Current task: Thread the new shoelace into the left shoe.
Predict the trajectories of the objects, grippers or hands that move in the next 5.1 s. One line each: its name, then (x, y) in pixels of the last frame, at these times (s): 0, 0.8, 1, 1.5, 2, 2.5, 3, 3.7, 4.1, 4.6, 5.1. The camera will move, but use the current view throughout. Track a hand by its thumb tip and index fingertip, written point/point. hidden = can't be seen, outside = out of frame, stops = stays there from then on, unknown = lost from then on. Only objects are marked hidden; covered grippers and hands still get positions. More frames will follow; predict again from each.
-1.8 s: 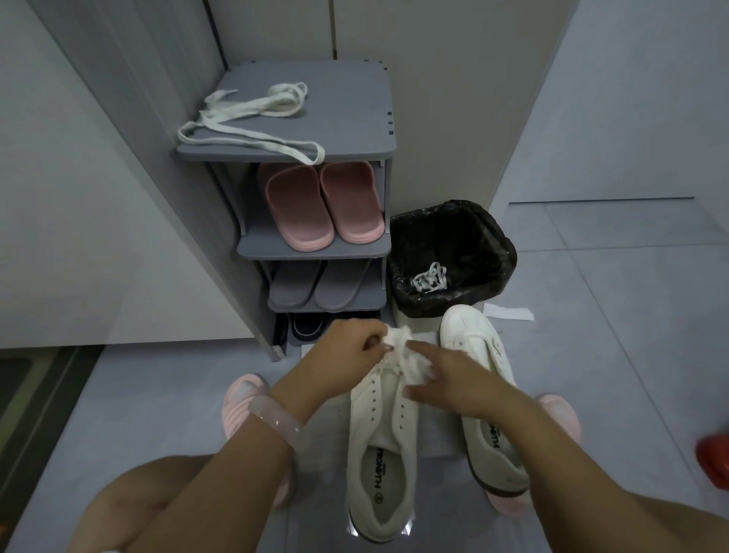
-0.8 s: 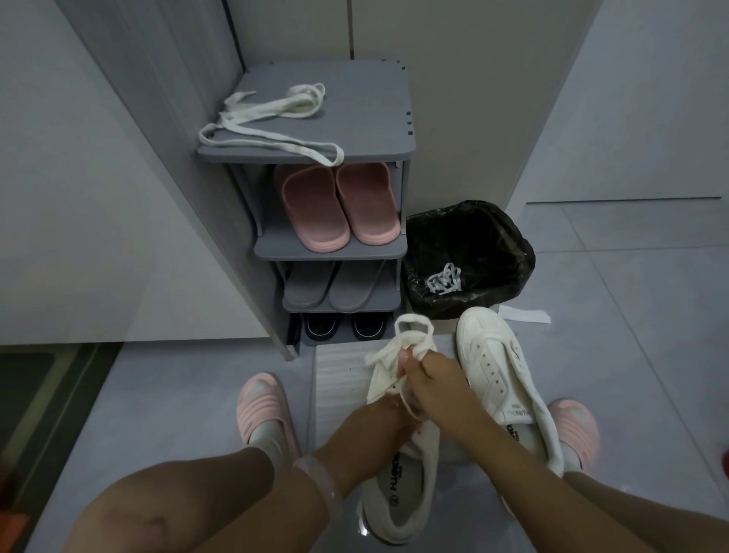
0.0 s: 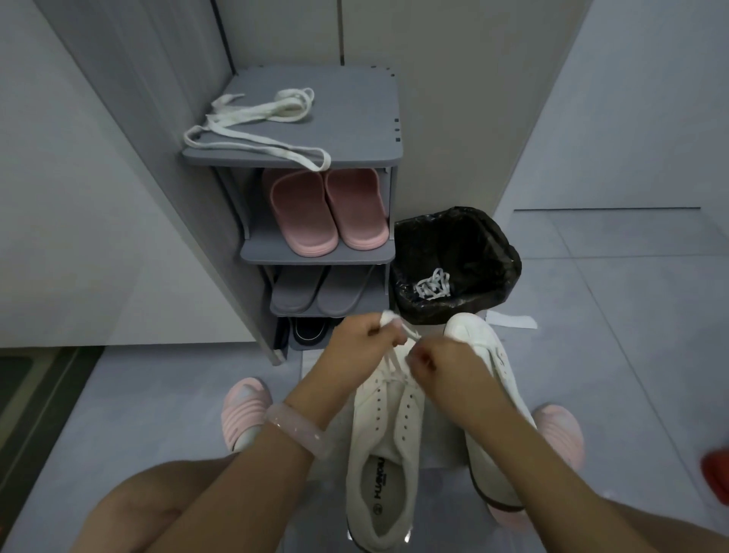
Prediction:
white shoelace: (398, 340) (397, 379) (425, 359) (385, 351) (404, 374) (386, 369) (387, 370) (375, 364) (370, 365) (370, 361) (344, 371)
left hand: (397, 317)/(407, 342) (320, 320)/(309, 293) (435, 373)/(449, 366) (304, 340)/(316, 341) (389, 386)/(391, 390) (389, 398)/(405, 391) (394, 397)/(406, 386) (392, 387)/(400, 390) (395, 386)/(400, 392) (332, 309)/(341, 320) (293, 286)/(298, 296)
right hand: (410, 352)/(405, 350) (459, 291)/(440, 308) (452, 288)/(437, 300) (574, 293)/(561, 290) (455, 350)/(442, 363) (429, 380)/(424, 386) (419, 379)/(417, 386) (396, 405)/(402, 358) (383, 430)/(402, 353) stops

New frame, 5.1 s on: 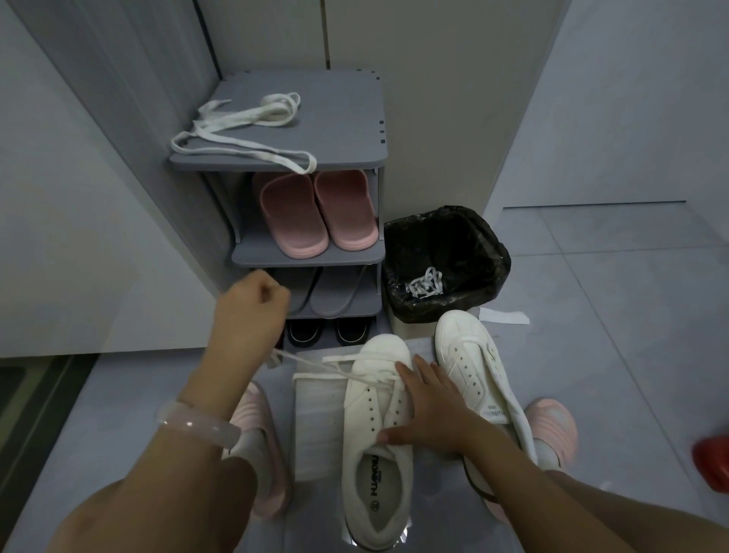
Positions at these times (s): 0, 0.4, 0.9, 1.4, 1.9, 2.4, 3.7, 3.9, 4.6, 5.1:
white shoelace: (336, 369) (349, 366) (345, 364) (347, 369) (389, 372) (347, 371) (416, 378) (407, 391) (407, 358) (414, 358)
left hand: (284, 288)/(288, 297) (386, 387)/(384, 379) (385, 390)/(382, 383) (343, 326)/(344, 339) (377, 373)/(368, 374) (388, 384)/(390, 383) (346, 389)/(354, 369) (358, 374)/(349, 379) (362, 386)/(358, 413) (329, 419)/(325, 438)
right hand: (375, 432)/(397, 350) (375, 431)/(409, 345) (369, 437)/(405, 353) (395, 379)/(402, 365) (414, 352)/(410, 339) (391, 410)/(391, 344) (452, 317)/(446, 333) (446, 356)/(453, 350) (458, 296)/(455, 287) (462, 298)/(463, 264)

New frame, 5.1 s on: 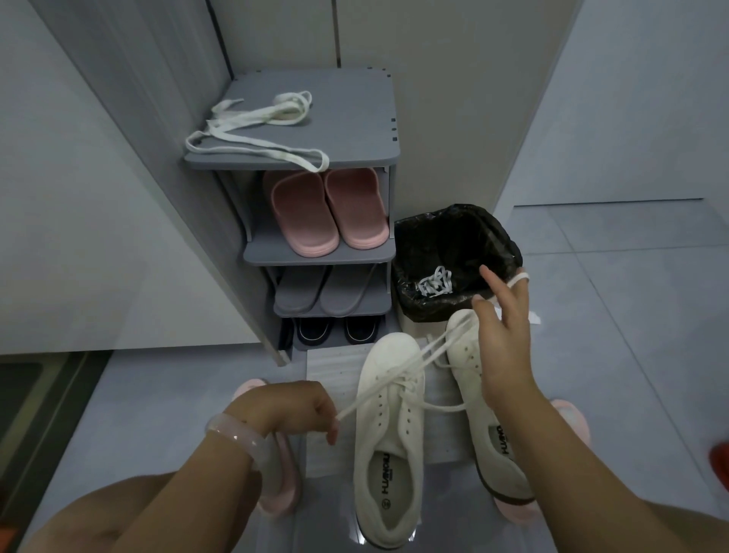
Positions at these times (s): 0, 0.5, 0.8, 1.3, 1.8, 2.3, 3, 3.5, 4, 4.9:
white shoelace: (426, 357) (399, 365) (395, 363) (394, 365) (398, 365) (397, 366) (433, 362) (442, 385) (392, 373) (396, 383)
left hand: (340, 417)/(336, 437) (373, 371)/(382, 382) (376, 366)/(386, 374) (370, 379)/(369, 389) (380, 381)/(376, 387) (369, 377)/(363, 385) (383, 387)/(365, 372) (382, 375)/(373, 372) (364, 374)/(366, 373) (390, 406)/(375, 409)
right hand: (474, 297)/(476, 263) (401, 381)/(391, 374) (386, 373)/(381, 374) (394, 381)/(384, 376) (391, 386)/(376, 371) (384, 384)/(375, 374) (540, 289)/(534, 285) (511, 301)/(499, 298) (396, 384)/(396, 379) (407, 389)/(409, 397)

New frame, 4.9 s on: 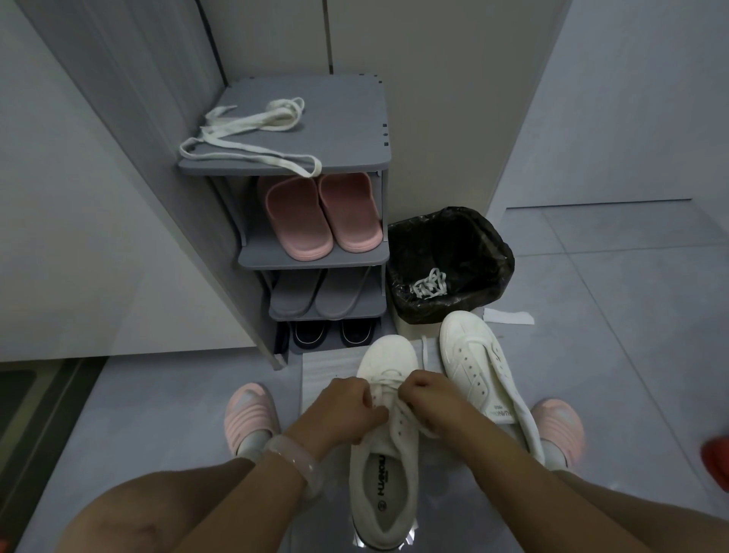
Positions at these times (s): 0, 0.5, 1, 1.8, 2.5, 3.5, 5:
white shoelace: (391, 384) (400, 392) (392, 386) (417, 374) (433, 378) (413, 366) (423, 390)
left hand: (385, 407)/(370, 411) (383, 405)/(371, 411) (379, 404)/(368, 409) (389, 394)/(382, 379) (414, 413)/(414, 399) (409, 351)/(419, 332) (369, 413)/(366, 431)
right hand: (402, 390)/(404, 397) (408, 395)/(413, 396) (405, 401)/(409, 397) (483, 325)/(483, 329) (456, 304)/(451, 303) (428, 302)/(412, 294) (568, 258)/(556, 250)

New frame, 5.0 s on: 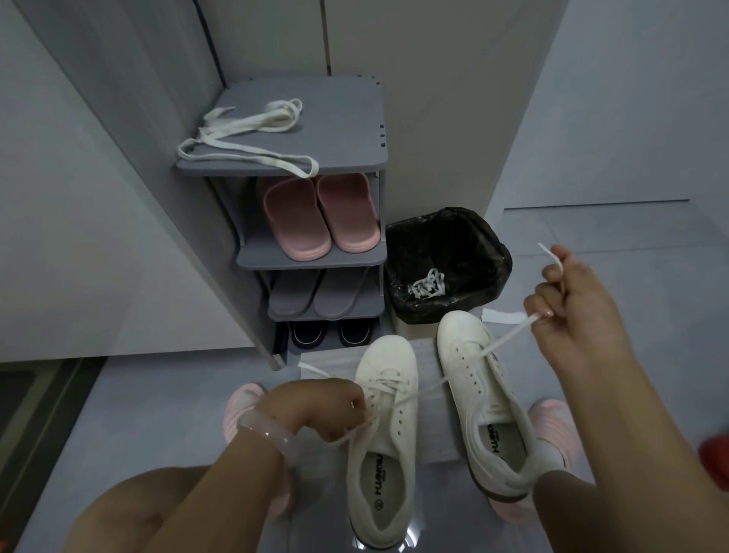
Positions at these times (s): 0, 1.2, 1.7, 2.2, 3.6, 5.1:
white shoelace: (419, 389) (403, 348) (396, 369) (393, 374) (384, 379) (372, 380)
left hand: (365, 412)/(363, 430) (379, 338)/(372, 294) (385, 399)/(401, 397) (396, 400)/(408, 397) (372, 408)/(378, 406) (341, 325)/(356, 347)
right hand: (562, 258)/(550, 250) (463, 320)/(455, 319) (414, 385)/(412, 387) (407, 390)/(408, 393) (404, 356)/(402, 366) (406, 378)/(409, 357)

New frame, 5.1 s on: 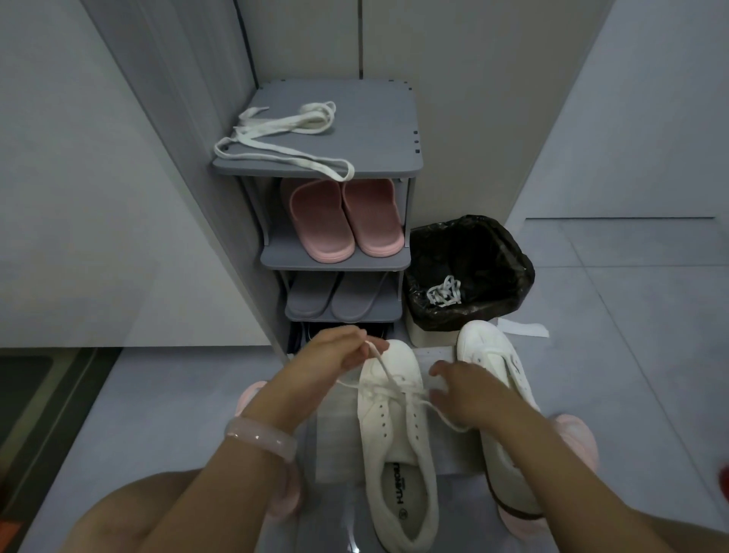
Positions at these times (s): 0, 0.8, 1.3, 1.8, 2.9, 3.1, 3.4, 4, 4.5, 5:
white shoelace: (394, 387) (374, 398) (385, 392) (391, 389) (391, 398) (395, 387) (394, 387) (402, 390) (408, 390) (411, 391)
left hand: (366, 330)/(382, 353) (376, 346)/(358, 351) (375, 415)/(374, 413) (376, 399)/(371, 396) (379, 402)/(374, 400) (378, 377)/(376, 382) (365, 416)/(357, 429) (384, 400)/(384, 401) (383, 395)/(381, 403) (397, 403)/(388, 403)
right hand: (427, 387)/(429, 365) (379, 424)/(401, 357) (375, 402)/(411, 350) (393, 441)/(406, 361) (400, 397)/(400, 397) (407, 394)/(406, 387) (420, 365)/(414, 362) (413, 378)/(403, 384) (422, 389)/(431, 389) (414, 382)/(404, 390)

